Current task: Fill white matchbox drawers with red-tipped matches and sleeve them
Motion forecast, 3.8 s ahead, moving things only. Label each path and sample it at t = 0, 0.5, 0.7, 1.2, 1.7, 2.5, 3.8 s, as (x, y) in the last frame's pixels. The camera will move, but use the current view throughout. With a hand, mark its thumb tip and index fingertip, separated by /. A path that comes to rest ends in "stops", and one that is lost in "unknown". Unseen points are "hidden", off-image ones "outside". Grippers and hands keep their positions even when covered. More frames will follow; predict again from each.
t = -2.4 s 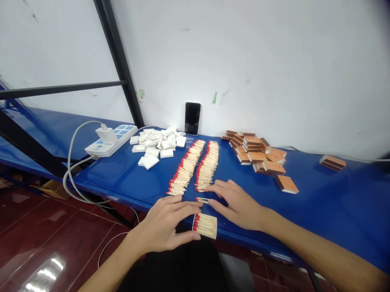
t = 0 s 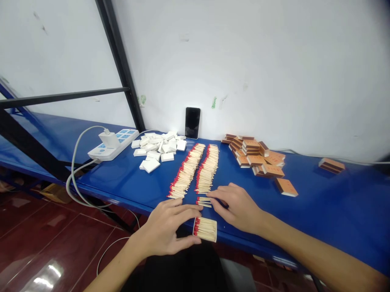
white matchbox drawer with matches: (205, 229) (204, 231) (204, 231) (203, 230) (203, 230) (201, 228) (202, 221)
left hand: (202, 241)/(200, 219) (199, 242)/(198, 222) (199, 242)/(198, 223) (198, 241)/(198, 223) (198, 242)/(198, 223) (196, 237)/(195, 220) (198, 230)/(196, 215)

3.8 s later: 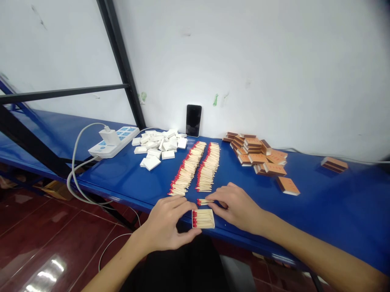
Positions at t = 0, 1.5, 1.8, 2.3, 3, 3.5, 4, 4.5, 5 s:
small bunch of red-tipped matches: (205, 202) (207, 203) (207, 202) (207, 202) (208, 205) (211, 205) (210, 204) (211, 204) (206, 211)
right hand: (211, 202)/(207, 204) (213, 203)/(212, 205) (212, 203)/(208, 200) (212, 203)/(208, 202) (212, 205)/(211, 208) (216, 207)/(216, 209) (215, 204)/(215, 206) (215, 205)/(216, 207) (211, 213)/(212, 216)

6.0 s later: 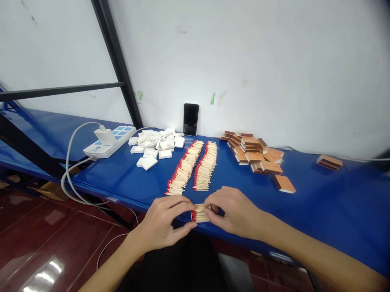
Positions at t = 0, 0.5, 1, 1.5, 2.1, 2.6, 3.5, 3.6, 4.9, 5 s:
orange matchbox sleeve: (284, 184) (284, 184) (284, 184) (284, 184) (284, 184) (284, 184) (284, 184) (284, 184) (284, 184) (277, 180)
left hand: (193, 222)/(195, 213) (194, 220)/(197, 214) (194, 220)/(198, 210) (194, 220)/(199, 209) (195, 220)/(197, 208) (195, 220)/(199, 211) (194, 220)/(200, 210) (194, 220)/(200, 210) (195, 219)/(199, 202) (195, 218)/(198, 198)
right hand: (206, 209)/(209, 215) (206, 214)/(212, 219) (206, 212)/(208, 216) (210, 215)/(210, 222) (209, 219)/(204, 223) (213, 211)/(210, 217) stops

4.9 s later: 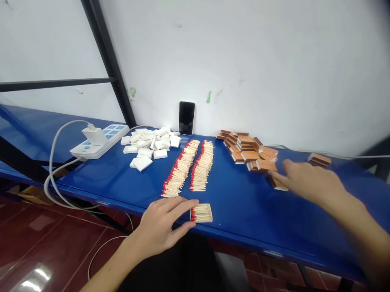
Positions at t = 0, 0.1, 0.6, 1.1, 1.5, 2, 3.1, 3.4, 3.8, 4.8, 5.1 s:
white matchbox drawer with matches: (202, 213) (202, 213) (200, 212) (200, 212) (199, 216) (191, 222) hidden hidden hidden hidden hidden
orange matchbox sleeve: (278, 182) (274, 179) (217, 229) (212, 218) (199, 222) (182, 232) (335, 149) (324, 152) stops
orange matchbox sleeve: (266, 165) (266, 165) (266, 165) (266, 165) (266, 165) (266, 165) (266, 165) (266, 165) (266, 165) (265, 178) (255, 186)
empty white matchbox drawer: (143, 163) (143, 163) (143, 163) (143, 163) (143, 163) (143, 163) (143, 163) (143, 163) (143, 163) (154, 175) (192, 209)
left hand: (193, 221)/(197, 203) (193, 220)/(196, 199) (193, 220)/(196, 202) (193, 222)/(197, 207) (197, 226)/(199, 207) (204, 243)/(196, 207) (195, 224)/(195, 210) (156, 200)/(159, 194) (137, 177)/(139, 169) (145, 184)/(145, 178) (182, 213)/(191, 206)

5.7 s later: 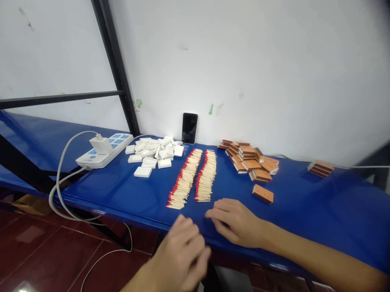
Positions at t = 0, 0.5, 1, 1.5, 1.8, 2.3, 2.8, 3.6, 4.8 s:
empty white matchbox drawer: hidden hidden hidden (203, 223) (201, 223) (201, 229) stops
red-tipped match: hidden hidden (203, 203) (202, 204) (202, 207) (203, 207) (203, 209) stops
left hand: (203, 236)/(198, 251) outside (224, 291)/(230, 282) (201, 231)/(205, 217) (197, 228)/(195, 213) (192, 237)/(200, 220) (194, 239)/(196, 223) (196, 239)/(200, 217) (193, 240)/(200, 220)
right hand: (213, 221)/(205, 222) (213, 216)/(205, 218) (212, 207)/(206, 207) (213, 208)/(206, 210) (214, 210)/(206, 210) (215, 208)/(211, 211) (215, 207)/(212, 212) (215, 207)/(213, 213) (214, 208)/(206, 208)

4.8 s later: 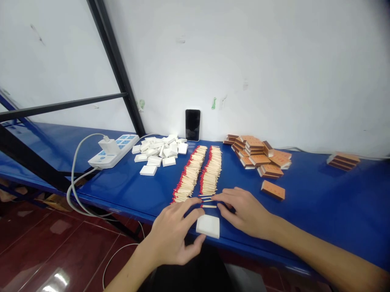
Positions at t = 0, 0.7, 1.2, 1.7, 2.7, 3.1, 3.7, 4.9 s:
right hand: (220, 203)/(211, 203) (220, 203)/(212, 204) (219, 201)/(214, 204) (218, 202)/(219, 206) (218, 204)/(214, 209) (219, 200)/(210, 198) stops

